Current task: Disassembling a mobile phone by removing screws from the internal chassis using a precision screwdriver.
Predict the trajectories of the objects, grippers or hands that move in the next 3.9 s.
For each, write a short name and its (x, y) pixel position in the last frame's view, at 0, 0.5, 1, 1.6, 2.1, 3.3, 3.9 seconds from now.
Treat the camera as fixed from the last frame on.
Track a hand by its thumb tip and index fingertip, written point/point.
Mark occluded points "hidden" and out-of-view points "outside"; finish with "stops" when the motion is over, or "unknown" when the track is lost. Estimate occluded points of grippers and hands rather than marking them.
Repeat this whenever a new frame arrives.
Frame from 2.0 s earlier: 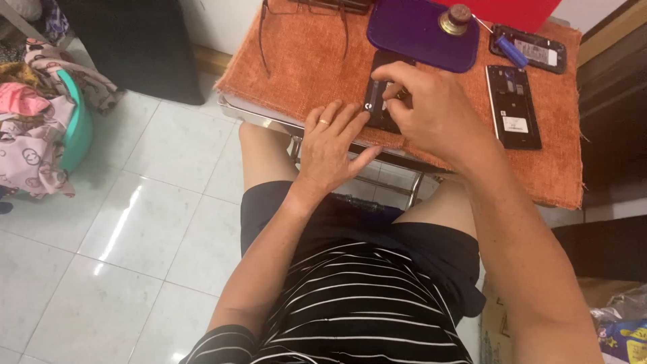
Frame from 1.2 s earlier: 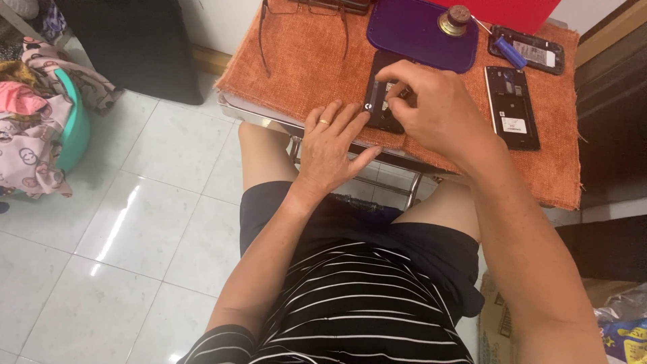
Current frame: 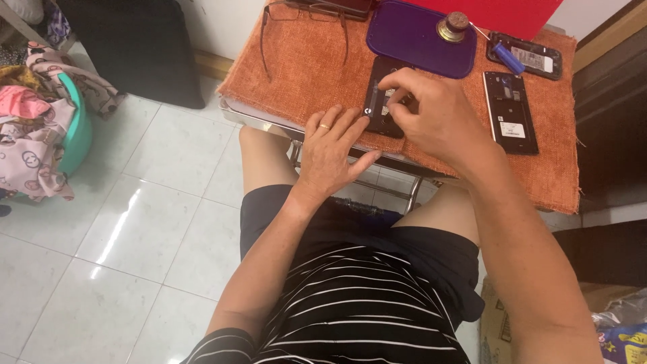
right hand: (396, 104)/(380, 89) (395, 105)/(383, 92) (399, 100)/(396, 83) (398, 103)/(398, 87) (389, 98)/(392, 91) (388, 97)/(381, 93) (397, 102)/(379, 83)

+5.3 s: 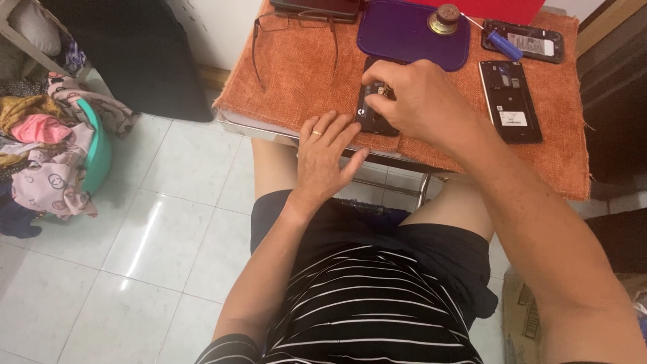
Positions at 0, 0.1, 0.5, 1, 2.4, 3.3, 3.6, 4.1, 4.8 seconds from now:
black precision screwdriver: (384, 91) (388, 91) (385, 91) (388, 91) (400, 87) (384, 95) (385, 94) (383, 97) (398, 96)
right hand: (371, 98)/(367, 84) (381, 94)/(362, 83) (375, 95)/(363, 79) (378, 96)/(367, 82) (381, 94)/(373, 79) (377, 102)/(352, 90) (379, 101)/(356, 85) (374, 102)/(359, 90) (388, 113)/(381, 74)

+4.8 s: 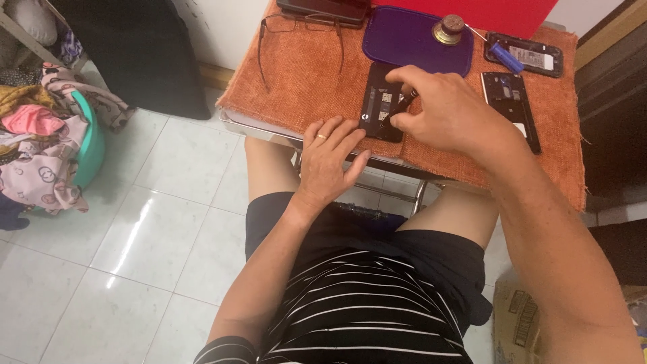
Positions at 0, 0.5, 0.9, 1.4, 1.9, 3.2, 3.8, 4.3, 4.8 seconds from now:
right hand: (394, 120)/(388, 81) (404, 108)/(396, 78) (399, 103)/(383, 87) (385, 108)/(367, 95) (383, 104)/(372, 89) (395, 92)/(389, 83) (392, 99)/(390, 89) (383, 103)/(371, 90) (409, 90)/(410, 79)

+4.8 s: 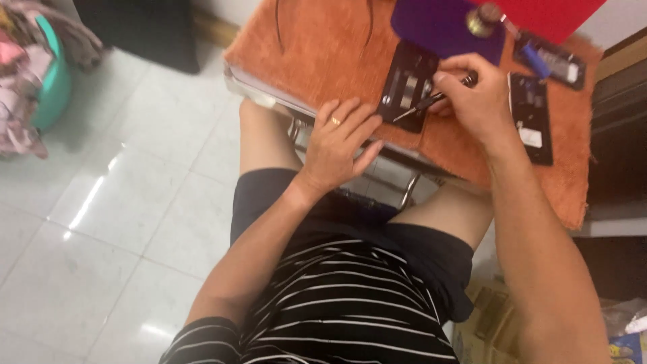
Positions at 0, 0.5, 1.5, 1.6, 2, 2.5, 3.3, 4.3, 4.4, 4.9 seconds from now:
black precision screwdriver: (435, 99) (436, 109) (454, 101) (458, 97) (470, 94) (486, 89) (493, 84) (500, 84) (500, 85) (498, 18)
left hand: (386, 141)/(382, 119) (383, 137)/(380, 121) (387, 136)/(383, 122) (389, 134)/(384, 121) (401, 102)/(393, 94) (402, 97)/(396, 87) (397, 94)/(391, 96) (404, 88)/(392, 87) stops
right hand: (437, 77)/(440, 65) (448, 69)/(444, 66) (475, 62)/(470, 60) (479, 54)/(475, 50) (443, 65)/(438, 66) (459, 88)/(458, 75) (487, 73)/(503, 50) (479, 89)/(495, 53) (479, 90)/(491, 58) (475, 17)/outside

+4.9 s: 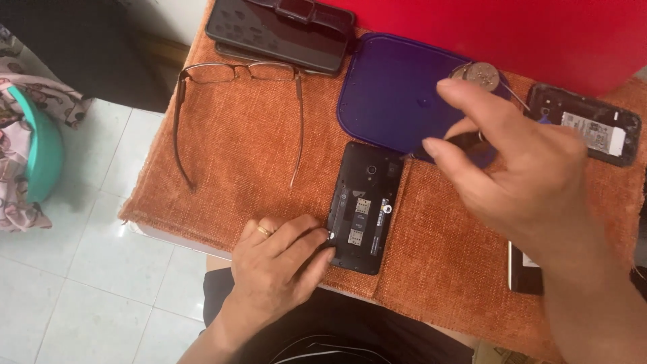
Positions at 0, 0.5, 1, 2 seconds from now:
black precision screwdriver: (463, 142) (449, 140) (438, 145) (434, 137)
right hand: (434, 130)/(449, 92) (425, 132)/(438, 93) (417, 135)/(423, 104) (404, 128)/(411, 122)

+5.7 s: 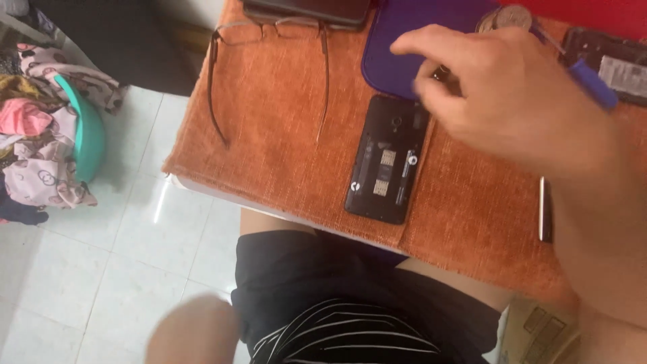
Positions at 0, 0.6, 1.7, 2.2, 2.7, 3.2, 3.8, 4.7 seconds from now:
black precision screwdriver: (441, 75) (446, 84) (444, 85) (449, 68) (441, 76) (433, 89) (449, 92) (465, 80)
left hand: (367, 335)/(363, 323) (333, 186)/(329, 193) (331, 181)/(331, 177) (334, 175)/(335, 175) (338, 174)/(338, 175) (337, 172)/(338, 176) (360, 185)/(349, 175) (353, 185)/(343, 175)
right hand: (423, 78)/(398, 49) (421, 85)/(401, 44) (435, 87)/(403, 59) (432, 74)/(402, 50) (426, 75)/(398, 48) (430, 84)/(388, 64) (436, 99)/(410, 67) (446, 93)/(432, 63)

